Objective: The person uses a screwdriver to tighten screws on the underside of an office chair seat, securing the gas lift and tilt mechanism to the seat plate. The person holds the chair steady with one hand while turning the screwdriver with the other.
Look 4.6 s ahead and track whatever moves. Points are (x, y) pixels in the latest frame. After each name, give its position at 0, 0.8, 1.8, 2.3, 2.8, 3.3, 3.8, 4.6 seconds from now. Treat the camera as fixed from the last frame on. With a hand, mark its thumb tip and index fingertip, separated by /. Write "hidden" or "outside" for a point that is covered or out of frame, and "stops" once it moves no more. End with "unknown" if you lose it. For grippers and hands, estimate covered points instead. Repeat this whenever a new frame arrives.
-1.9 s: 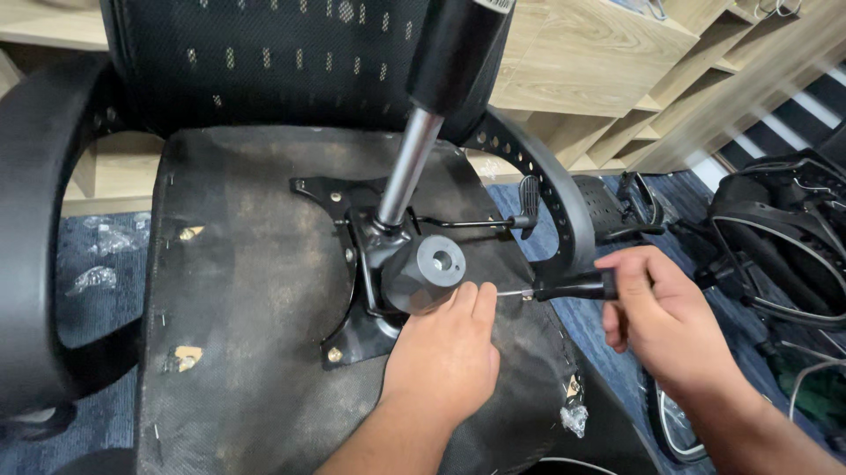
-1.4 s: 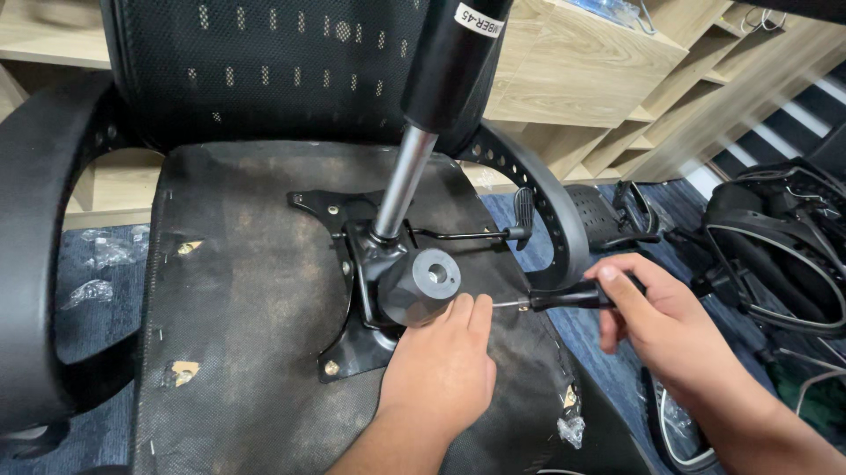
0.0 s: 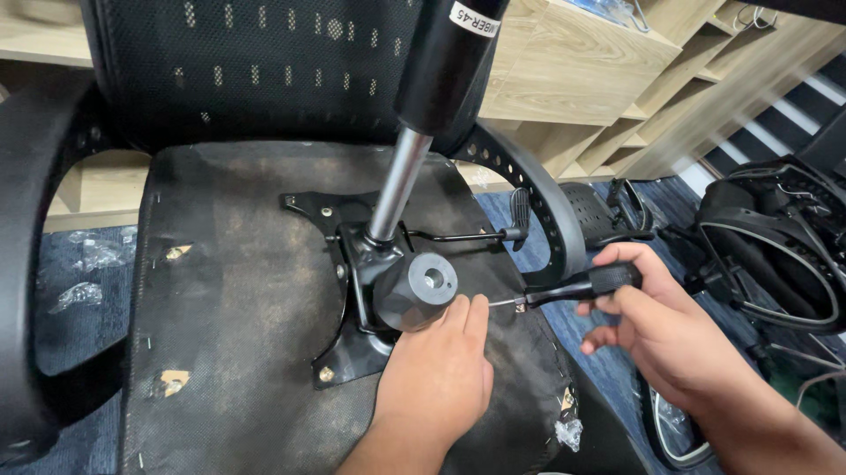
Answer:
right hand: (610, 298)/(600, 268) (615, 286)/(605, 269) (610, 272)/(591, 269) (613, 255)/(583, 269) (615, 271)/(592, 269) (607, 275)/(590, 265) (613, 268)/(595, 265) (619, 283)/(600, 272)

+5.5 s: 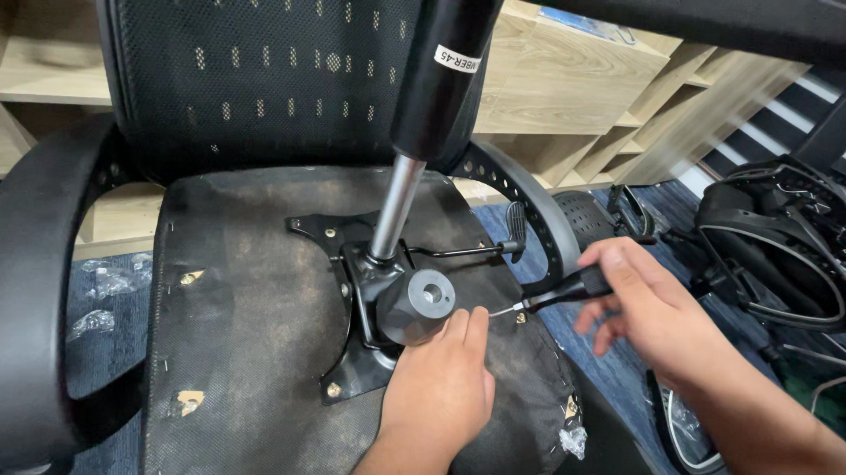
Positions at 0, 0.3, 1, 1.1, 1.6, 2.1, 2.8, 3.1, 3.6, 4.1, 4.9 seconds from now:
black-handled screwdriver: (555, 293) (561, 293) (564, 300) (564, 300) (560, 302) (564, 304) (557, 292) (561, 290) (562, 288) (561, 294) (562, 315)
left hand: (483, 374)/(476, 320) (483, 371)/(475, 315) (484, 373)/(475, 331) (483, 374)/(475, 333) (485, 379)/(476, 330) (484, 375)/(475, 338) (485, 376)/(476, 326) (485, 374)/(476, 317) (483, 376)/(475, 331) (488, 376)/(478, 331) (485, 374)/(478, 340)
right hand: (611, 260)/(587, 269) (612, 288)/(593, 268) (607, 287)/(594, 275) (610, 302)/(600, 280) (613, 260)/(582, 274) (602, 281)/(588, 281) (607, 272)/(589, 261) (602, 274)/(586, 253) (611, 289)/(597, 263) (609, 268)/(587, 265) (618, 281)/(584, 283)

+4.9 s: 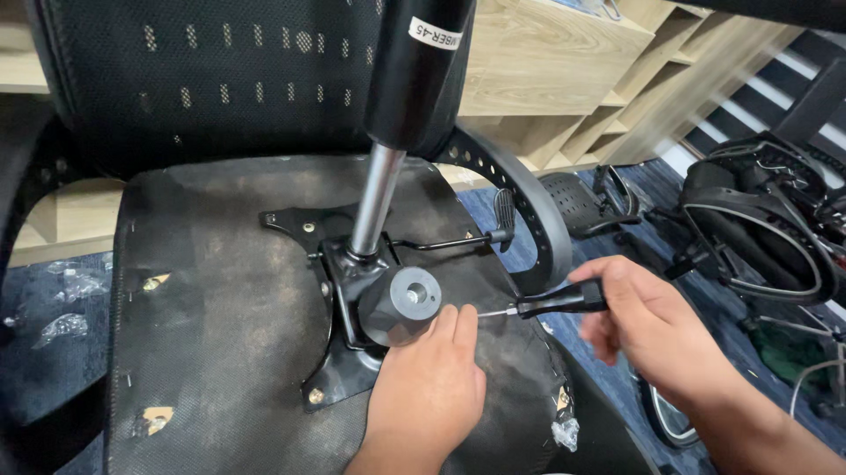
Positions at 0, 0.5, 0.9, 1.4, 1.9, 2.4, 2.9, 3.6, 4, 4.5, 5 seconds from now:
black-handled screwdriver: (549, 303) (550, 311) (546, 310) (548, 305) (532, 313) (531, 306) (534, 309) (527, 298) (532, 291) (536, 308) (530, 322)
left hand: (472, 367)/(464, 333) (469, 367)/(462, 333) (467, 372)/(463, 327) (466, 375)/(462, 315) (437, 383)/(440, 316) (445, 375)/(447, 306) (450, 376)/(447, 306) (458, 367)/(451, 315) (462, 358)/(455, 303) (455, 366)/(457, 310) (430, 354)/(419, 323)
right hand: (605, 268)/(570, 270) (590, 291)/(574, 284) (602, 276)/(577, 289) (595, 287)/(578, 282) (587, 298)/(559, 290) (578, 289)/(560, 285) (571, 301)/(562, 294) (579, 260)/(554, 271) (580, 267)/(567, 274) (585, 282)/(561, 284) (567, 318)/(547, 317)

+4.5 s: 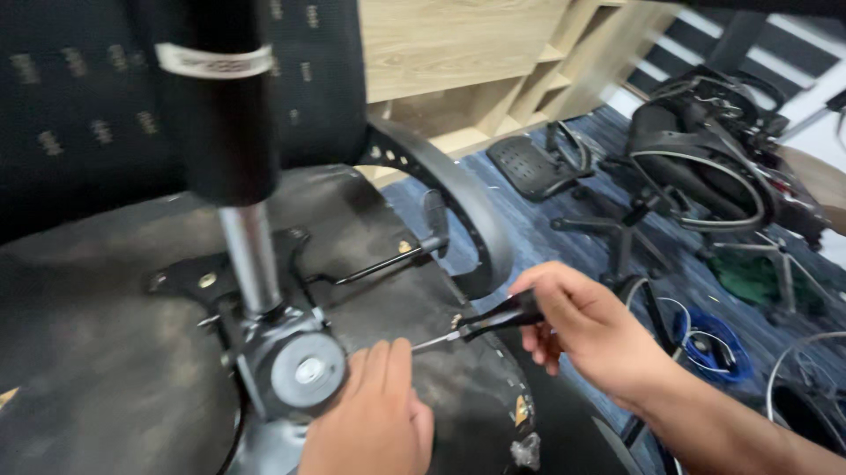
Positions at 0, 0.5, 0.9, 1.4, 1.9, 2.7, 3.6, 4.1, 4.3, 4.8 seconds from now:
black-handled screwdriver: (489, 321) (480, 345) (478, 332) (477, 339) (473, 343) (472, 342) (467, 337) (476, 321) (466, 327) (459, 321)
left hand: (412, 405)/(402, 344) (391, 386)/(375, 353) (388, 380)/(375, 347) (379, 384)/(366, 356) (386, 388)/(369, 354) (380, 371)/(369, 359) (369, 378)/(365, 366) (395, 411)/(381, 351) (398, 420)/(378, 347) (400, 426)/(380, 385)
right hand: (534, 283)/(512, 288) (518, 334)/(499, 333) (531, 319)/(506, 316) (524, 326)/(507, 318) (515, 324)/(499, 320) (515, 323)/(500, 319) (514, 320)/(493, 323) (519, 312)/(507, 287) (514, 302)/(506, 304) (493, 268)/(480, 278)

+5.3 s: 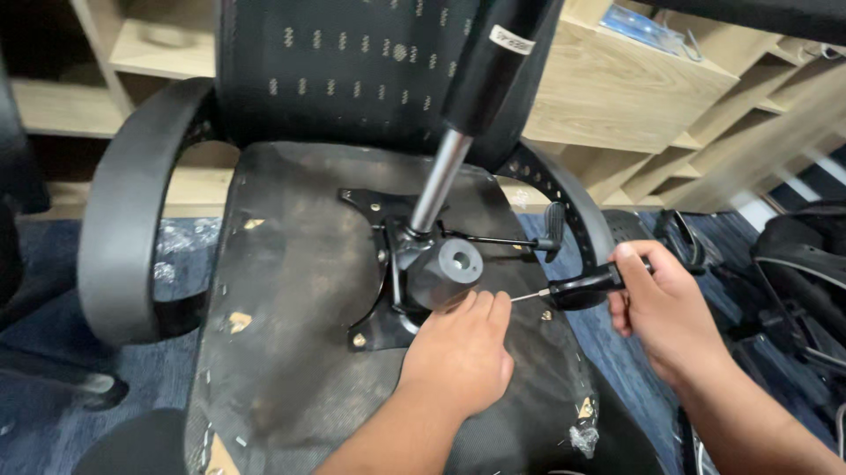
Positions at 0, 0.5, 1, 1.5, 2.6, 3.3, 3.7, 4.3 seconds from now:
black-handled screwdriver: (579, 284) (588, 271) (597, 267) (590, 286) (594, 287) (585, 301) (587, 300) (588, 294)
left hand: (501, 355)/(495, 311) (507, 344)/(503, 305) (509, 336)/(502, 301) (508, 336)/(502, 309) (507, 337)/(500, 307) (496, 340)/(492, 311) (498, 344)/(497, 301) (499, 342)/(498, 291)
right hand: (623, 249)/(606, 256) (627, 241)/(618, 241) (642, 265)/(644, 240) (654, 274)/(634, 271) (646, 294)/(636, 270) (633, 297)/(616, 294) (634, 272)/(617, 286) (631, 276)/(617, 279)

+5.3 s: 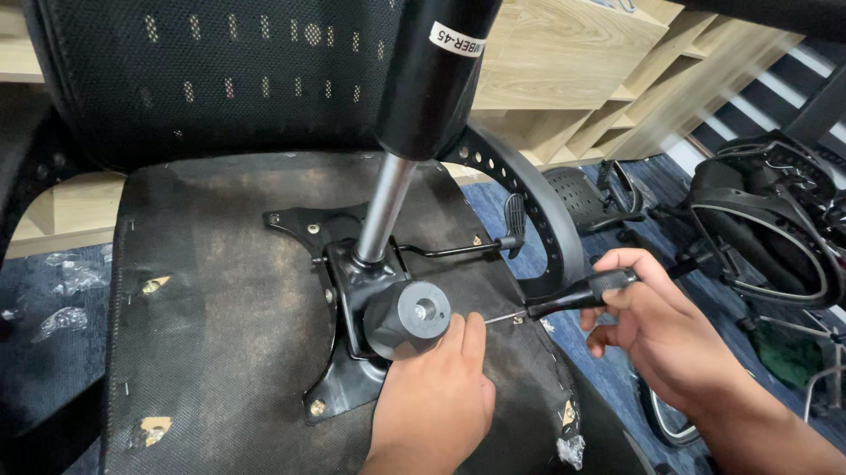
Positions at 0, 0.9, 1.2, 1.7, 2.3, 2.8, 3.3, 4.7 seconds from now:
left hand: (481, 380)/(470, 323) (480, 379)/(470, 323) (482, 381)/(472, 325) (481, 383)/(470, 342) stops
right hand: (620, 295)/(603, 277) (607, 266)/(590, 277) (618, 284)/(602, 266) (599, 274)/(584, 275) (607, 272)/(594, 279) (612, 294)/(594, 283) (613, 282)/(592, 274) (618, 284)/(595, 279)

